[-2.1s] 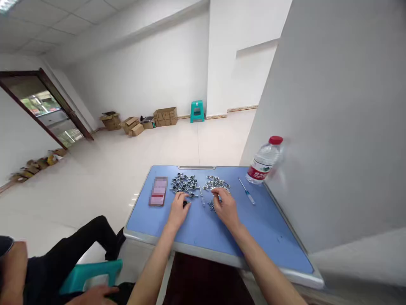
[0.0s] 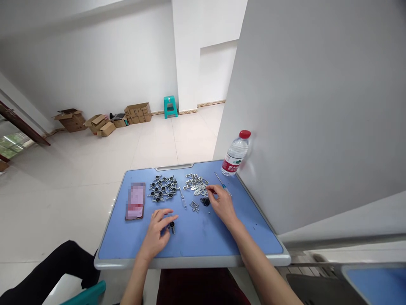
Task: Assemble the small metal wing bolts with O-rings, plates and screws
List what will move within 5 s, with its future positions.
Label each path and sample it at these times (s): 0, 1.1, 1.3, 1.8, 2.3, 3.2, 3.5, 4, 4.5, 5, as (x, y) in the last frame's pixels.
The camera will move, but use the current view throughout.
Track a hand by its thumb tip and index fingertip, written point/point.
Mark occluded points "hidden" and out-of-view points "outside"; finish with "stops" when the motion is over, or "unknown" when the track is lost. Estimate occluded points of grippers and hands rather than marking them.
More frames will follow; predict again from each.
metal wing bolt with black centre: (172, 225) (177, 217) (176, 216) (175, 217) (176, 217) (176, 216) stops
small silver metal plate: hidden (188, 184) (181, 205) hidden hidden hidden hidden hidden hidden hidden
flat silver plate with hole: hidden hidden hidden hidden hidden hidden hidden (200, 190) (184, 202) (179, 206)
left hand: (165, 227)/(179, 217) (178, 220)/(177, 216) (177, 221)/(177, 217) (175, 221)/(177, 217) (175, 221)/(177, 217) (175, 220)/(176, 216) (175, 220)/(176, 216) (175, 221)/(176, 216) (172, 216)/(173, 209) (168, 213)/(169, 224)
right hand: (209, 189)/(205, 190) (191, 184)/(188, 187) (185, 201)/(182, 205) (179, 212)/(176, 216) (182, 211)/(174, 213) (208, 186)/(202, 186) (204, 191)/(203, 190) (203, 191)/(201, 192) (185, 199)/(184, 200) (172, 217)/(170, 219)

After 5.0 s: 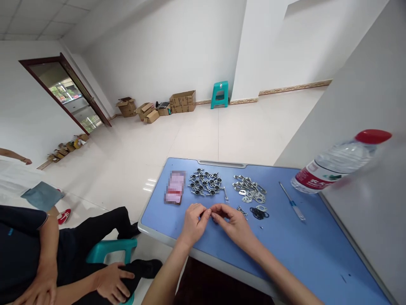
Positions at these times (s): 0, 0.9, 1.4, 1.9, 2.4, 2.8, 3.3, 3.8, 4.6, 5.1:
flat silver plate with hole: (222, 205) (209, 210) (215, 214) stops
left hand: (209, 208)/(208, 219) (205, 204)/(205, 218) (215, 218)/(214, 213) (214, 217)/(214, 208) (216, 217)/(218, 212) (216, 217)/(219, 211) (216, 216)/(217, 209) (217, 216)/(217, 214) stops
right hand: (213, 213)/(210, 214) (216, 216)/(208, 212) (225, 206)/(221, 209) (223, 214)/(219, 218) (226, 217)/(225, 218) (225, 219)/(226, 222) (224, 218)/(226, 223) (224, 217)/(225, 222) (225, 217)/(218, 215) (225, 217)/(220, 216)

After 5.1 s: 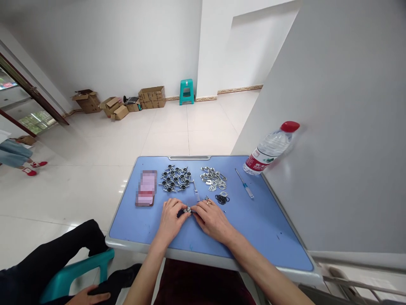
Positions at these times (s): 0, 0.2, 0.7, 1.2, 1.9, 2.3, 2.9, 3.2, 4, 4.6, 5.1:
right hand: (195, 211)/(191, 211) (196, 211)/(191, 211) (189, 207)/(189, 211) (189, 208)/(189, 214) (191, 215)/(187, 214) (192, 213)/(188, 211) (193, 214)/(187, 210) (200, 210)/(195, 207) (198, 210)/(195, 211) (198, 210)/(194, 212) (228, 188)/(225, 190)

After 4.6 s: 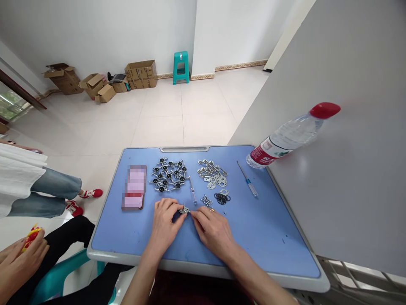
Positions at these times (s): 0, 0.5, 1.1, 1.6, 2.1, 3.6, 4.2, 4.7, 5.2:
thin silver ring plate: hidden hidden hidden hidden (225, 191) hidden hidden (184, 199) (184, 199)
left hand: (183, 212)/(184, 210) (182, 211)/(183, 211) (183, 211)/(184, 210) (183, 212)/(184, 211) (183, 211)/(184, 210) (183, 212)/(184, 210) (181, 213)/(179, 195) (179, 215)/(182, 209) (177, 214)/(182, 209)
right hand: (194, 215)/(190, 216) (229, 188)/(225, 189) (217, 197)/(213, 200) (218, 196)/(214, 198) (232, 190)/(226, 190) (190, 208)/(190, 212) (191, 197)/(190, 201) (216, 194)/(210, 194) (228, 202)/(223, 198)

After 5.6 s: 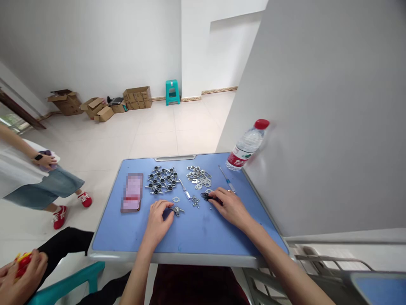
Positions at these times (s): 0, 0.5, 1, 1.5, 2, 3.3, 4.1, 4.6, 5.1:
black rubber O-ring gasket: hidden hidden hidden (208, 196) (209, 192) (176, 207) stops
right hand: (212, 199)/(209, 198) (213, 200)/(212, 198) (208, 197)/(206, 193) (206, 197)/(205, 196) (207, 193)/(206, 191) (181, 209)/(170, 197) (186, 211)/(184, 213) (190, 208)/(187, 211) (216, 187)/(213, 188)

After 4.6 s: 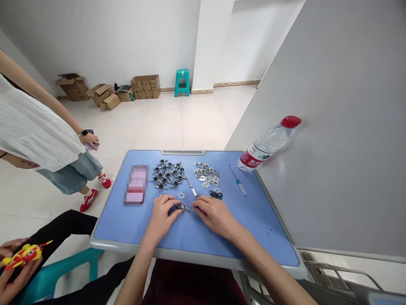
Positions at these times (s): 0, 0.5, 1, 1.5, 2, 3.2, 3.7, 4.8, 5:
thin silver ring plate: (181, 196) (181, 196) (181, 196) (181, 196) (181, 196) (180, 195) (179, 186) (184, 196) (183, 198)
left hand: (179, 208)/(182, 204) (174, 203)/(177, 201) (174, 202)/(177, 200) (173, 203)/(177, 201) (172, 203)/(177, 201) (168, 198)/(172, 196) (173, 187)/(175, 189) (179, 210)/(178, 190) (181, 209)/(180, 188)
right hand: (195, 206)/(191, 208) (224, 186)/(221, 187) (219, 200)/(216, 196) (221, 199)/(219, 197) (224, 194)/(222, 193) (180, 195)/(177, 193) (183, 185)/(179, 186) (190, 193)/(187, 197) (187, 195)/(186, 199)

